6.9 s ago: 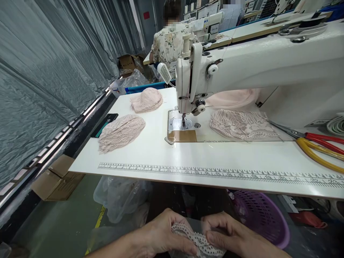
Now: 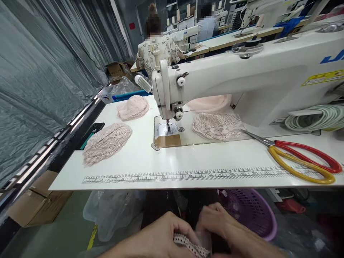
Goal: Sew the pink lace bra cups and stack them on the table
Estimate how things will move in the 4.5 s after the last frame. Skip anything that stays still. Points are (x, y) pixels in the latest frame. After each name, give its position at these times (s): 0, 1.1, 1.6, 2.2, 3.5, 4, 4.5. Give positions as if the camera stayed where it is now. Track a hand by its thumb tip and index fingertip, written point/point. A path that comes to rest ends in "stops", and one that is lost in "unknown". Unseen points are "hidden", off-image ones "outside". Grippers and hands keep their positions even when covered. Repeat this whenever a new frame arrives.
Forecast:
pink lace pieces in clear plastic bag: (192, 245) (190, 251) (189, 251) (188, 250) (187, 253) stops
left hand: outside/(200, 253) outside/(193, 257) outside outside outside outside (185, 248)/(190, 254)
right hand: outside/(200, 251) outside outside (200, 253)/outside (199, 255)/outside outside outside

